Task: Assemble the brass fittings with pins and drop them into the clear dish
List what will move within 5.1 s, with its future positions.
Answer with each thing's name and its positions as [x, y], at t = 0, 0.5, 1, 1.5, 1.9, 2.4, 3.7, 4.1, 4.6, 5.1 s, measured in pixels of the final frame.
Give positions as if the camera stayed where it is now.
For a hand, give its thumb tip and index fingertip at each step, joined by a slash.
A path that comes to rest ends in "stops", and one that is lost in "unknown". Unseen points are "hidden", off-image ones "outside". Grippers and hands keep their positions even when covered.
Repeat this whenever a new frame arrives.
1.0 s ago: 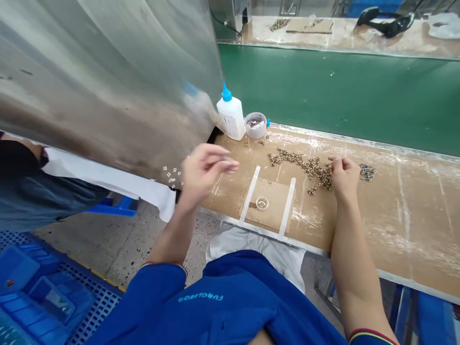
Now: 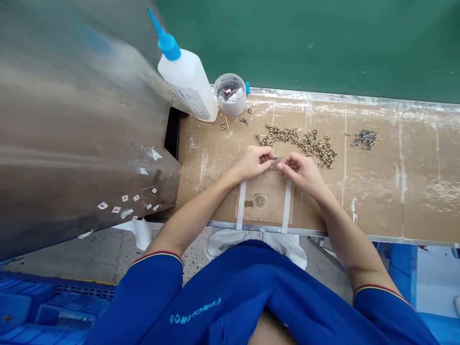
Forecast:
thin wooden toothpick: hidden hidden hidden [262, 197] [259, 199] [261, 197] [284, 157] stops
right hand: [271, 167]/[279, 172] [273, 156]/[278, 162] [276, 160]/[279, 166] [259, 200]/[262, 198] [257, 199]/[258, 199] [259, 198]/[261, 203] [289, 153]/[289, 155] [285, 155]/[285, 157] [283, 157]/[284, 159] [282, 158]/[284, 161]

